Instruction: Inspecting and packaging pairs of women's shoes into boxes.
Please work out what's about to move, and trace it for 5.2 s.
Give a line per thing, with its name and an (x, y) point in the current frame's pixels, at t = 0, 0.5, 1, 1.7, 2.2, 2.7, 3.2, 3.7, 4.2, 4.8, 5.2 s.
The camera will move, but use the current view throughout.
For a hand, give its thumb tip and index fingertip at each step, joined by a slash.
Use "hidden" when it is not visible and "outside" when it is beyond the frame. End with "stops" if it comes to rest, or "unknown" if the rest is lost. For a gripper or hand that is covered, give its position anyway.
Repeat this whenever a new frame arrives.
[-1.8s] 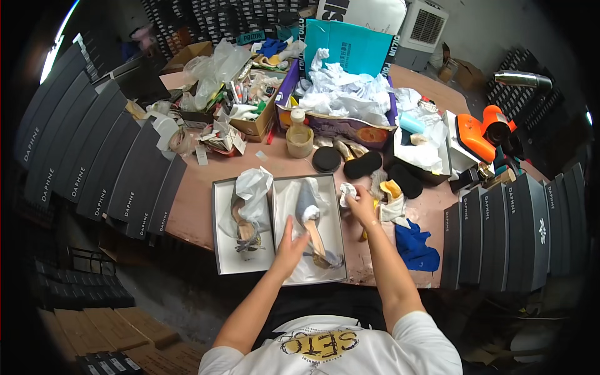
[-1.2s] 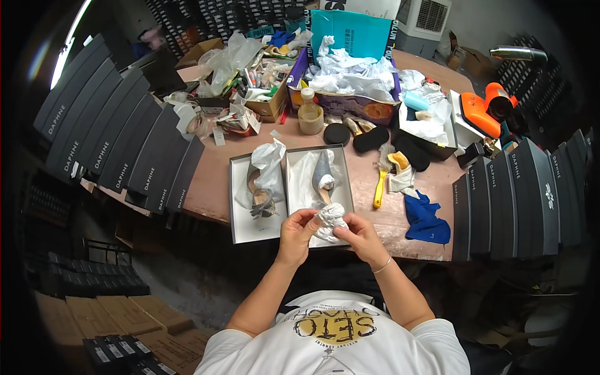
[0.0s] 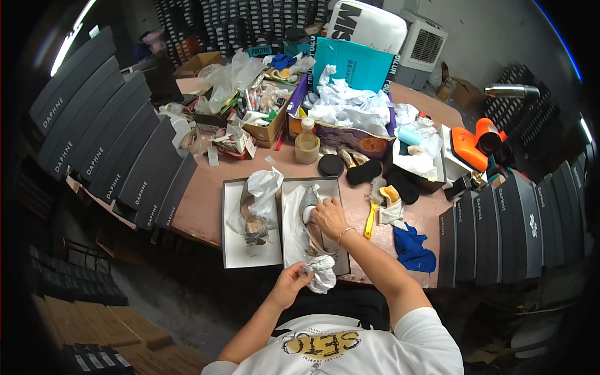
small white paper wad: (308, 214) (330, 154) hidden hidden hidden hidden hidden hidden hidden hidden hidden
crumpled white tissue paper: (321, 273) (302, 264) (306, 276) (302, 273) (304, 275) (313, 258) (315, 267) (322, 265) (333, 269) (355, 258) (330, 239)
left hand: (310, 272)/(314, 267) (300, 268)/(299, 251) (301, 273)/(304, 263) (286, 249)/(295, 250) (281, 245)/(301, 244) (308, 273)/(299, 258) (274, 255)/(272, 246) (310, 291)/(296, 270) (273, 257)/(272, 253) (300, 278)/(297, 263) (275, 245)/(276, 238)
right hand: (317, 217)/(318, 217) (337, 161)/(338, 162) (315, 272)/(309, 262) (317, 277)/(315, 270) (321, 265)/(318, 271) (324, 273)/(323, 273) (345, 266)/(334, 262) (338, 265)/(331, 254) (395, 236)/(389, 230) (416, 226)/(409, 221) (386, 224)/(406, 201)

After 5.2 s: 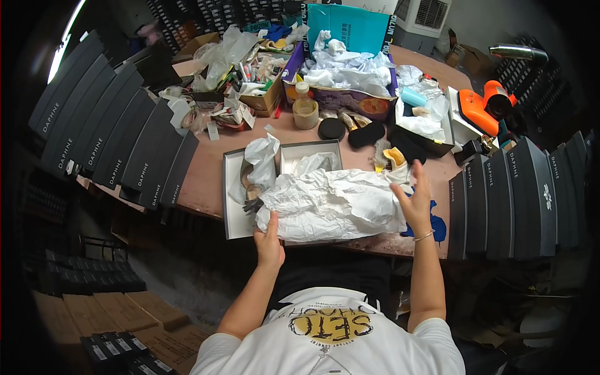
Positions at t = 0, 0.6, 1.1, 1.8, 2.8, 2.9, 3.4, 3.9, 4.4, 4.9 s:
crumpled white tissue paper: (330, 204) (316, 212) (279, 201) (316, 205) (306, 199) (301, 201) (320, 199) (300, 279) (313, 260) (354, 191)
white tissue paper sheet: hidden hidden hidden hidden hidden hidden hidden (317, 191) (268, 202) (427, 176)
left hand: (273, 213)/(275, 205) (254, 218)/(257, 211) (206, 210)/(207, 206) (292, 241)/(287, 224) (277, 209)/(282, 206) (270, 206)/(276, 201) (348, 240)/(317, 189) (282, 252)/(295, 261) (300, 232)/(299, 215) (318, 243)/(296, 203)
right hand: (389, 187)/(410, 163) (397, 162)/(397, 166) (489, 153)/(490, 145) (297, 221)/(297, 222) (343, 206)/(337, 207) (352, 208)/(346, 207) (353, 172)/(331, 171) (314, 212)/(311, 194) (321, 212)/(323, 186) (396, 174)/(383, 167)

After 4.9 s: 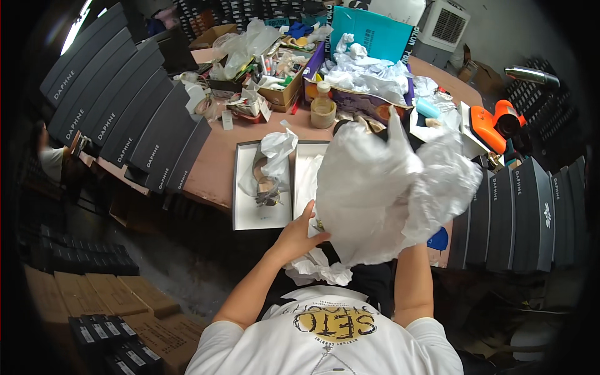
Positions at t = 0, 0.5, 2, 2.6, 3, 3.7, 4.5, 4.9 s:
crumpled white tissue paper: (366, 192) (326, 203) (296, 203) (365, 182) (325, 232) (325, 223) (324, 230) (307, 226)
white tissue paper sheet: (441, 183) (426, 134) (301, 122) (334, 158) stops
left hand: (326, 241)/(307, 200) (266, 194)/(277, 187) (282, 220)/(301, 220) (307, 213)/(303, 194) (312, 215)/(313, 194) (255, 193)/(264, 183) (308, 239)/(310, 219) (284, 228)/(285, 199)
right hand: (407, 180)/(395, 172) (411, 152)/(403, 150) (320, 152)/(320, 141) (383, 187)/(381, 175) (329, 252)/(327, 236) (386, 207)/(385, 204) (341, 250)/(334, 193) (327, 235)/(325, 211)

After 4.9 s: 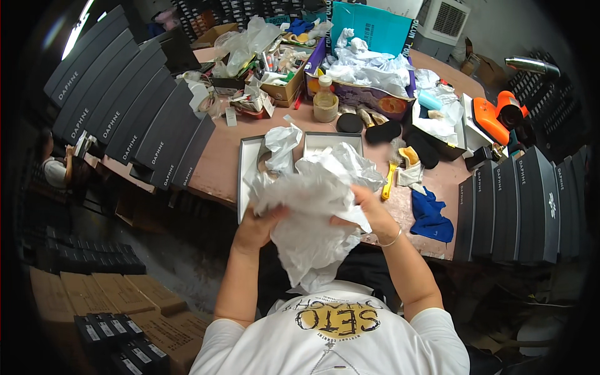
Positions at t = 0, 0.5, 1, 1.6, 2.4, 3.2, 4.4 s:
crumpled white tissue paper: (309, 217) (280, 264) (270, 250) (266, 261) (260, 256) (278, 240) (329, 233)
left hand: (286, 221)/(287, 192) (270, 254)/(275, 239) (263, 281)/(249, 242) (241, 268)/(244, 246) (266, 260)/(266, 249) (268, 257)/(262, 238) (271, 224)/(272, 223)
right hand: (330, 227)/(327, 202) (368, 220)/(345, 197) (275, 226)/(261, 217) (287, 252)/(258, 254) (287, 257)/(255, 235) (283, 225)/(275, 216) (332, 245)/(329, 222)

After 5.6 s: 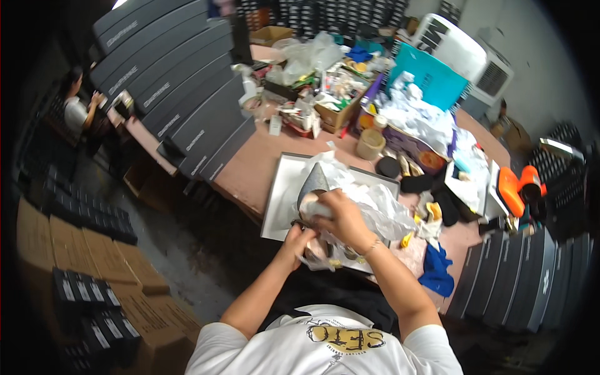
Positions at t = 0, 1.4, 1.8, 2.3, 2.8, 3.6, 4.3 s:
gray glitter high-heeled shoe: (313, 206) (290, 202) stops
white tissue paper sheet: (380, 208) (369, 211) (367, 212) (331, 218) (329, 271) (350, 265) (348, 265)
left hand: (313, 231)/(315, 223) (331, 226)/(323, 206) (345, 236)/(347, 207) (290, 210)/(301, 202) (336, 251)/(342, 227) (336, 250)/(335, 232) (344, 252)/(348, 226)
right hand: (323, 214)/(326, 199) (375, 242)/(375, 239) (370, 243)/(373, 226) (386, 228)/(381, 217) (373, 242)/(371, 231) (368, 249)/(366, 232) (359, 264)/(355, 246)

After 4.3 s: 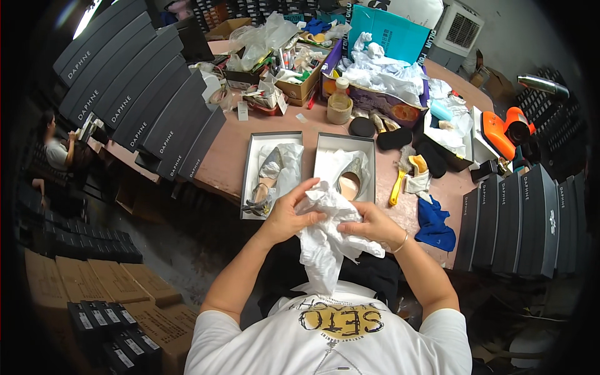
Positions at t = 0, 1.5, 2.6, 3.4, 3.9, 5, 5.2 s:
gray glitter high-heeled shoe: (351, 181) (351, 181) (347, 183) (346, 197) (345, 188) (342, 190) (360, 157)
gray glitter high-heeled shoe: (265, 181) (265, 181) (265, 181) (265, 181) (266, 184) (277, 184) (280, 158)
white tissue paper sheet: (328, 230) (323, 227) (346, 185) (344, 179) (344, 181) (341, 180) hidden
left hand: (323, 217)/(323, 191) (314, 239)/(317, 227) (353, 209)/(348, 191) (342, 242)/(339, 221) (267, 177)/(270, 156) (269, 191)/(277, 179) (279, 180)/(280, 166)
right hand: (341, 227)/(335, 210) (345, 232)/(346, 210) (348, 192)/(348, 184) (346, 180)/(356, 158) (344, 188)/(353, 175) (354, 200)/(344, 195) (359, 175)/(356, 169)

